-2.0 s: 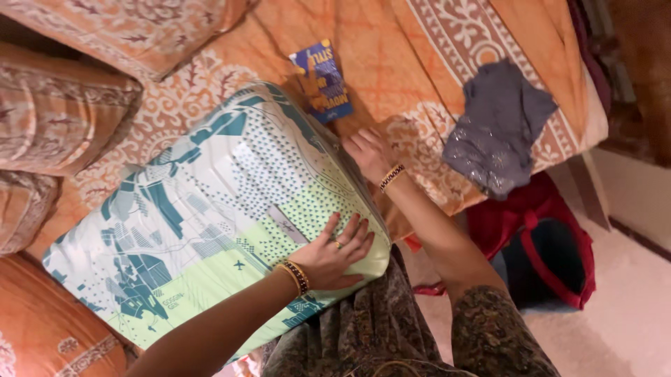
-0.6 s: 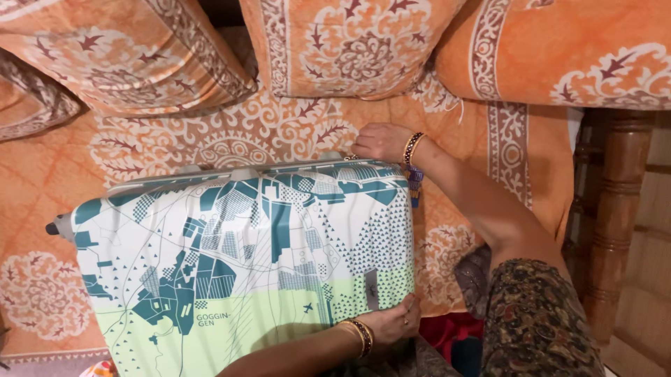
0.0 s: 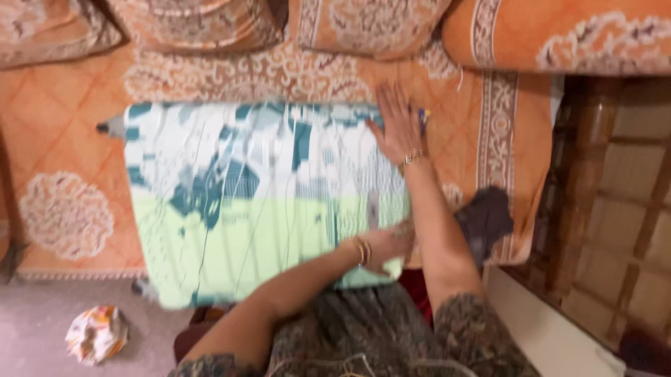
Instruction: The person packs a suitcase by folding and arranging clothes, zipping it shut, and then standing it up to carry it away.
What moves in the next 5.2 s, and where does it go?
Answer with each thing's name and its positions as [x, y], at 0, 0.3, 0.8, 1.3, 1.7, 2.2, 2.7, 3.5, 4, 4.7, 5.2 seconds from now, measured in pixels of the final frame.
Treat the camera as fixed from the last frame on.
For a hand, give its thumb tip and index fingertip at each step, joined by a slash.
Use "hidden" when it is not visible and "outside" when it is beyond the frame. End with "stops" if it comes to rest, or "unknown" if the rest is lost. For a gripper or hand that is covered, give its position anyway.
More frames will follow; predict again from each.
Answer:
mint green map-print suitcase: [267, 201] [268, 213] [269, 211] [268, 199] [257, 211] [254, 184] [264, 183] [291, 186] [296, 173] [300, 172] [278, 209]
left hand: [385, 274]/[405, 249] [323, 266]/[337, 244] [280, 284]/[271, 250] [235, 310]/[243, 281] [239, 289]/[231, 269] [249, 239]/[221, 211] [253, 240]/[226, 211] [253, 297]/[243, 263] [269, 297]/[241, 262] [268, 296]/[236, 271] [238, 294]/[197, 292]
right hand: [366, 123]/[377, 88] [385, 208]/[414, 181] [361, 261]/[386, 236] [357, 269]/[379, 242] [337, 263]/[365, 238] [293, 224]/[310, 196] [308, 225]/[326, 198] [413, 272]/[419, 267] [434, 182]/[421, 181] [425, 147]/[415, 153] [422, 202]/[407, 201]

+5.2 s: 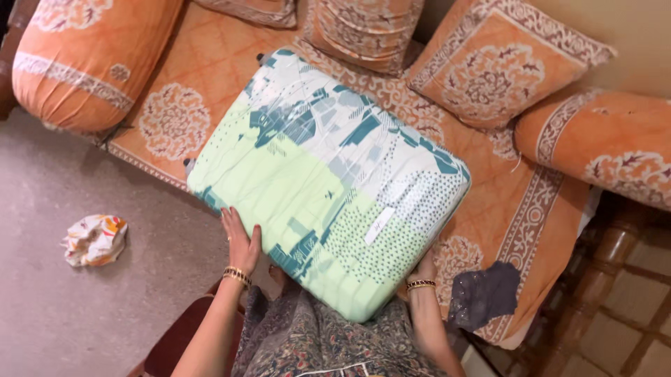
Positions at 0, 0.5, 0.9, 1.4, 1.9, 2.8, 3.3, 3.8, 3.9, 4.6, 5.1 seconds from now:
mint green map-print suitcase: [330, 183] [272, 174] [193, 149] [171, 82] [146, 117] [164, 166] [172, 165] [136, 172] [145, 182] [89, 177] [145, 181]
left hand: [259, 227]/[230, 207] [210, 221]/[208, 195] [163, 212]/[106, 164] [108, 103]/[64, 71] [107, 151]/[66, 117] [108, 206]/[86, 166] [111, 208]/[95, 177] [88, 226]/[73, 207] [93, 224]/[78, 208] [57, 244]/[42, 232] [117, 240]/[94, 245]
right hand: [431, 241]/[418, 238] [363, 213]/[359, 211] [285, 165]/[281, 154] [225, 69]/[220, 52] [194, 144]/[178, 108] [203, 246]/[212, 226] [229, 240]/[229, 225] [207, 215]/[201, 203] [210, 212]/[205, 200] [163, 212]/[161, 193] [220, 167]/[217, 158]

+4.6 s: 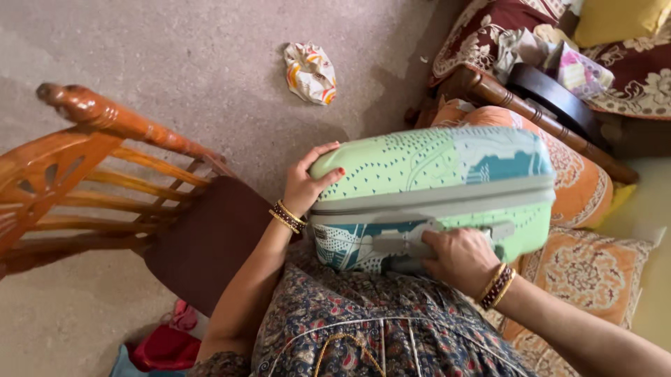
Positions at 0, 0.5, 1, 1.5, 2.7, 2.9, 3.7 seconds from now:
mint green map-print suitcase: [430, 199] [414, 214] [391, 237] [378, 231] [327, 196] [330, 194] [327, 171]
left hand: [344, 172]/[339, 146] [357, 213]/[340, 190] [351, 251]/[335, 236] [330, 252]/[313, 241] [343, 262]/[319, 255] [341, 267]/[317, 258] [363, 227]/[331, 230]
right hand: [418, 260]/[429, 250] [441, 264]/[443, 255] [417, 277]/[414, 270] [394, 266]/[394, 263] [356, 213]/[358, 204] [352, 190]/[364, 179] [329, 166]/[341, 130]

